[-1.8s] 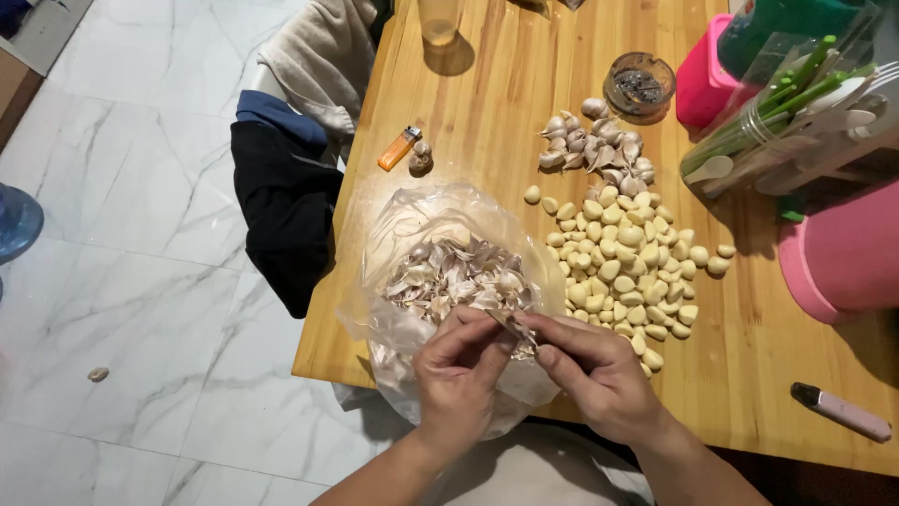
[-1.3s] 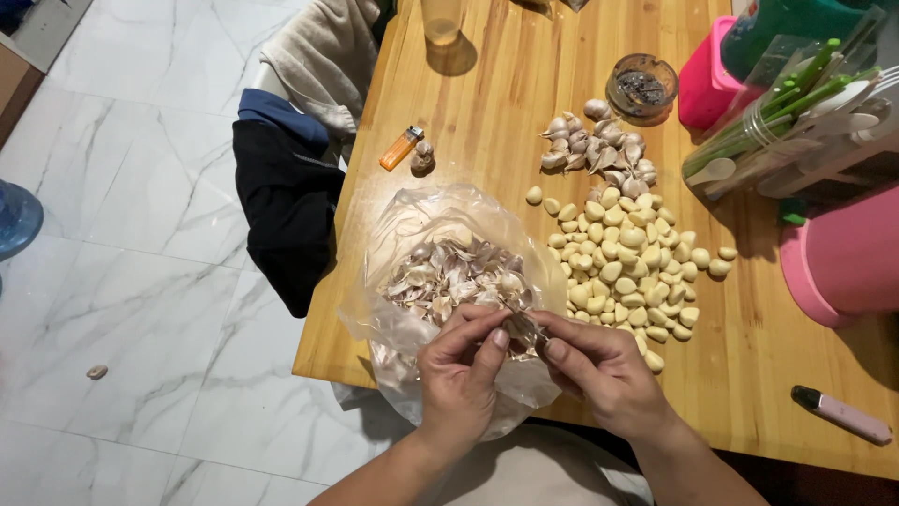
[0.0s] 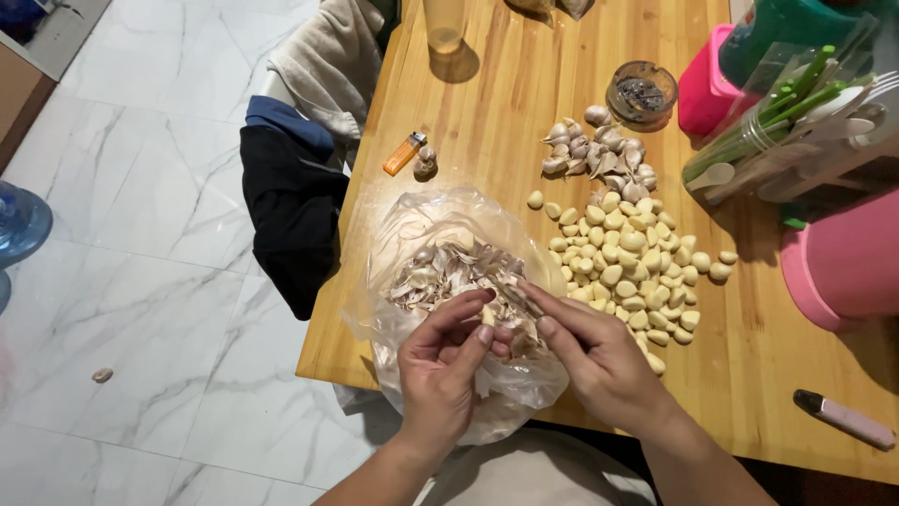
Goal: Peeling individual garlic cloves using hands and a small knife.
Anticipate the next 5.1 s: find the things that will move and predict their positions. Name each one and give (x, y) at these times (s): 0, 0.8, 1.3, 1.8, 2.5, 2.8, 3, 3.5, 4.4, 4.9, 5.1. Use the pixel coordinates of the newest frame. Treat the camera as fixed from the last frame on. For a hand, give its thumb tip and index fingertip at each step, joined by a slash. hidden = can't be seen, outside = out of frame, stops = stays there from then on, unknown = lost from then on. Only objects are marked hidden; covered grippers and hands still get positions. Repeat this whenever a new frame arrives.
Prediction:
small knife with yellow-green handle: (528, 304) (558, 333) (612, 333) (696, 248) (628, 340) (689, 350) (675, 371) (695, 368) (660, 374) (648, 367) (615, 357)
small garlic clove: (489, 316) (509, 315) (559, 318) hidden hidden hidden hidden hidden hidden hidden hidden
plump garlic clove: hidden hidden hidden (654, 344) (645, 338) (671, 333) (654, 360) (665, 367) (573, 297) (541, 285) (538, 283)
left hand: (483, 329)/(482, 302) (493, 328)/(485, 319) (527, 329)/(533, 324) (520, 288)/(522, 269) (583, 339)/(586, 320) (637, 416)/(639, 373) (638, 401)/(637, 344) (635, 403)/(645, 371) (540, 333)/(536, 301) (512, 316)/(506, 282) (511, 318)/(505, 283)
right hand: (543, 325)/(523, 288) (522, 343)/(510, 300) (569, 323)/(565, 306) (699, 272)/(695, 247) (618, 364)/(634, 353) (645, 361)/(651, 343) (634, 394)/(636, 370) (639, 404)/(637, 379) (622, 368)/(623, 354) (632, 366)/(620, 347) (620, 375)/(613, 347)

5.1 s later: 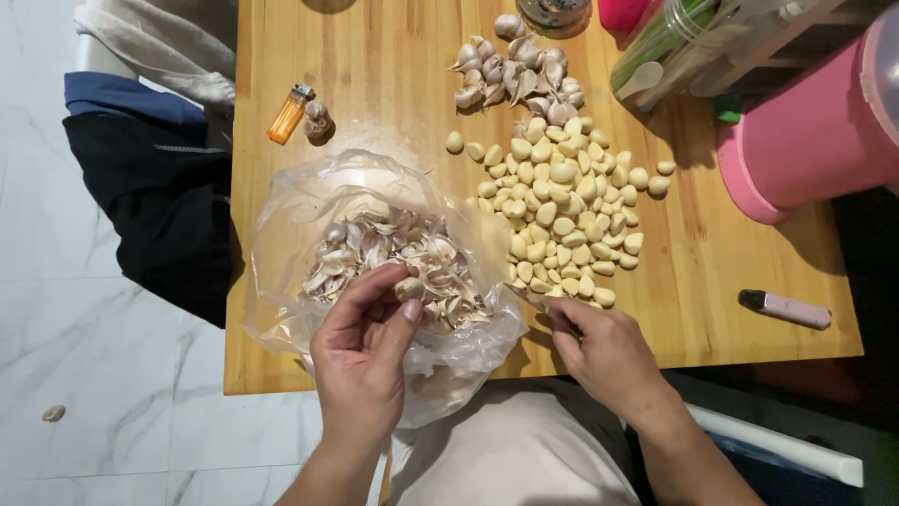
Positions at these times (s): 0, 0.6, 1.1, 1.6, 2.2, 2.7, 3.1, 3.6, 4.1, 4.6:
small knife with yellow-green handle: (551, 311) (635, 270) (477, 296) (430, 333) (434, 328) (433, 330) (453, 313) (450, 320) (452, 282) (454, 269)
plump garlic clove: (409, 288) (380, 294) (352, 331) (380, 325) (385, 329) (389, 334) (380, 359) (393, 349) (375, 362) (355, 362)
left hand: (415, 310)/(402, 271) (391, 311)/(380, 273) (385, 325)/(373, 285) (395, 329)/(394, 294) (419, 335)/(412, 304) (422, 339)/(417, 310) (420, 336)/(425, 310) (417, 333)/(416, 298) (425, 348)/(416, 308) (400, 348)/(393, 316)
right hand: (558, 328)/(547, 301) (585, 290)/(572, 278) (435, 317)/(427, 267) (456, 355)/(442, 318) (451, 345)/(430, 302) (453, 346)/(434, 310) (476, 324)/(450, 305) (473, 331)/(448, 311) (483, 298)/(458, 281) (471, 277)/(450, 257)

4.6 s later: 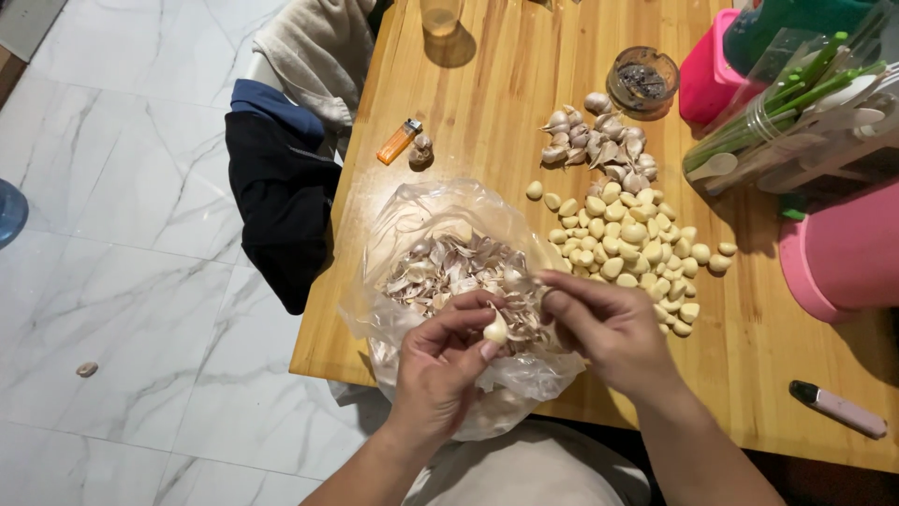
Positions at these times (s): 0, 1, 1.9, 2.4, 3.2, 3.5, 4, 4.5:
small knife with yellow-green handle: (541, 292) (520, 296) (510, 331) (527, 317) (509, 294) (515, 304) (501, 329) (506, 324)
plump garlic clove: (496, 330) (485, 314) (496, 314) (498, 323) (480, 315) (475, 311) (482, 310) (492, 320)
left hand: (491, 347)/(490, 318) (477, 329)/(476, 301) (492, 340)/(485, 310) (497, 345)/(490, 305) (472, 336)/(471, 303) (472, 330)/(466, 304) (474, 331)/(464, 305) (484, 339)/(472, 317)
right hand: (556, 302)/(538, 281) (538, 314)/(529, 291) (527, 352)/(511, 318) (550, 339)/(527, 313) (529, 317)/(508, 292) (531, 314)/(522, 299) (520, 356)/(513, 321) (524, 347)/(517, 308)

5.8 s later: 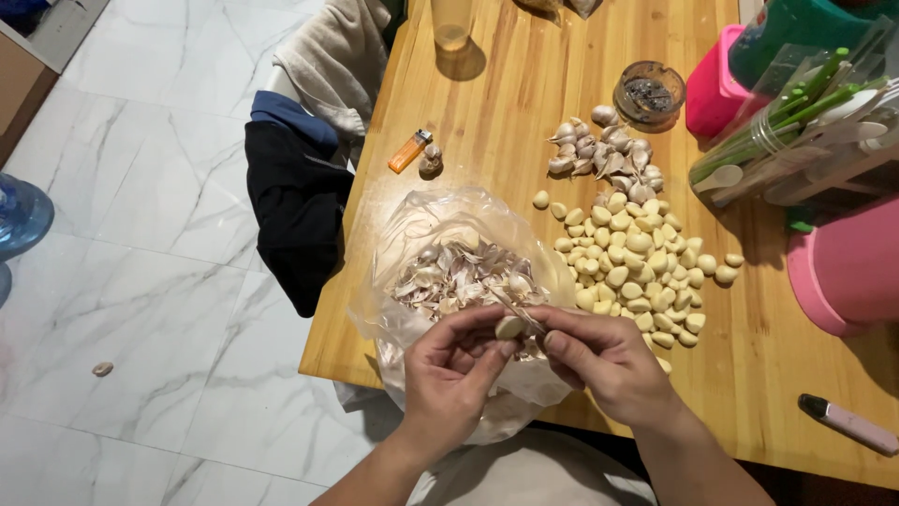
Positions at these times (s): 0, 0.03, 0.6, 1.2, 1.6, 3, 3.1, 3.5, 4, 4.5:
small knife with yellow-green handle: (530, 320) (530, 321) (532, 329) (503, 282) (523, 309) (708, 296) (695, 266) (724, 290) (634, 361) (687, 369)
plump garlic clove: (510, 327) (510, 328) (494, 326) (458, 315) (490, 324) (688, 285) (685, 275) (680, 281) hidden hidden
left hand: (506, 348)/(503, 313) (504, 346)/(502, 314) (502, 346)/(496, 315) (441, 319)/(453, 297) (495, 343)/(480, 308) (512, 286)/(510, 267) (514, 286)/(513, 263) (505, 297)/(516, 260) (536, 295)/(534, 258) (596, 379)/(597, 329)
right hand: (554, 341)/(528, 316) (555, 340)/(528, 318) (555, 344)/(527, 324) (517, 300)/(504, 255) (530, 322)/(513, 296) (680, 297)/(692, 273) (683, 286)/(696, 263) (699, 298)/(706, 281) (624, 379)/(643, 361) (657, 372)/(654, 358)

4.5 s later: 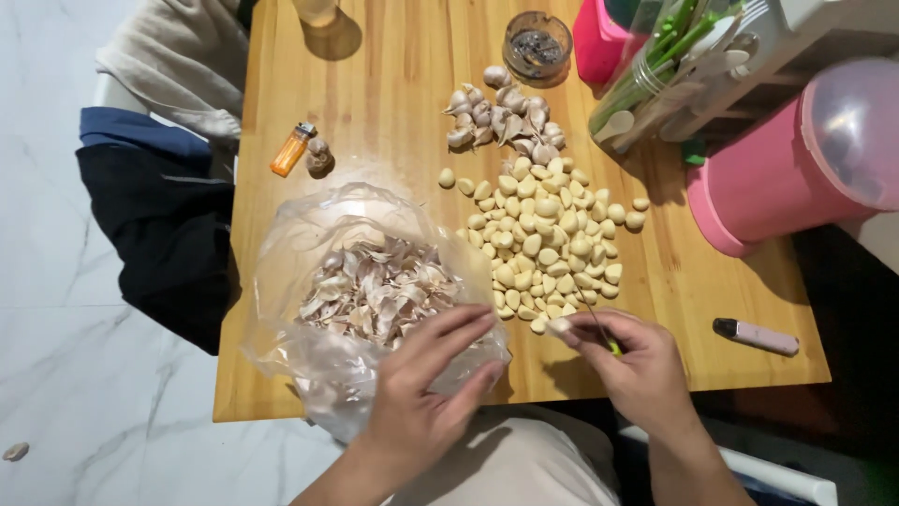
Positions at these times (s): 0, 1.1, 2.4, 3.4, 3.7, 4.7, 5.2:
small knife with yellow-green handle: (600, 329) (456, 350) (461, 354) (463, 362) (460, 354) (448, 348) (472, 345)
garlic clove with pinkish skin: (560, 327) (443, 335) (439, 345) (453, 355) (449, 354) (427, 355) (414, 352)
left hand: (499, 368)/(490, 318) (432, 349)/(433, 318) (435, 356)/(433, 333) (441, 368)/(437, 366) (435, 369)/(439, 365) (437, 375)/(420, 335) (420, 367)/(405, 332)
right hand: (574, 337)/(570, 323) (484, 368)/(463, 321) (484, 371)/(462, 338) (486, 377)/(464, 350) (484, 370)/(460, 348) (475, 363)/(453, 343) (493, 341)/(466, 325)

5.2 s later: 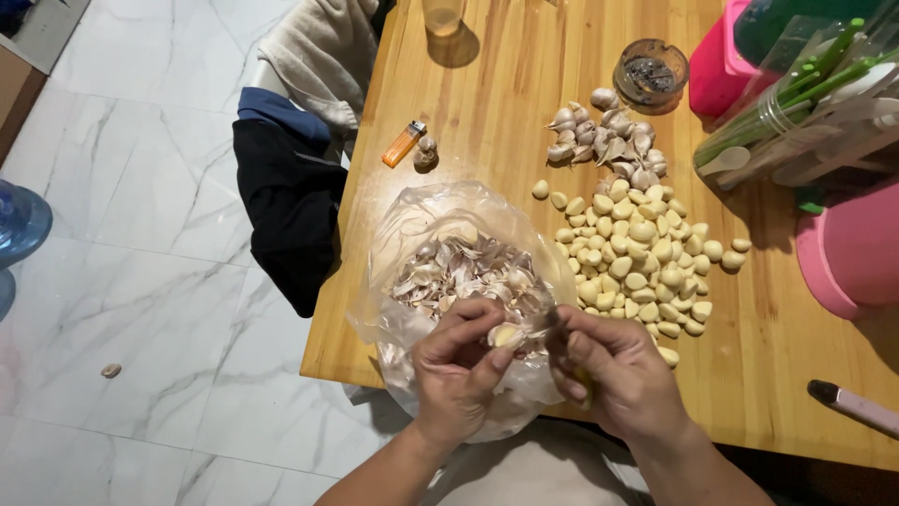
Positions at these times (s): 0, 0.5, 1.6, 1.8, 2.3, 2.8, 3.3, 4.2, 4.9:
small knife with yellow-green handle: (558, 342) (511, 292) (513, 335) (512, 330) (514, 333) (515, 343) (509, 343) (530, 332) (514, 296)
garlic clove with pinkish skin: (506, 336) (486, 335) (501, 328) (502, 326) (507, 326) (509, 325) (506, 331) (510, 333) (476, 310)
left hand: (508, 352)/(499, 316) (478, 353)/(476, 315) (493, 347)/(500, 326) (497, 344)/(506, 326) (504, 349)/(507, 321) (499, 349)/(501, 320) (495, 355)/(500, 323) (498, 342)/(501, 322) (471, 323)/(467, 296)
right hand: (580, 340)/(553, 321) (536, 318)/(523, 289) (537, 354)/(531, 320) (535, 350)/(528, 313) (535, 355)/(523, 313) (534, 360)/(524, 310) (530, 364)/(515, 325) (548, 347)/(528, 321) (536, 327)/(517, 291)

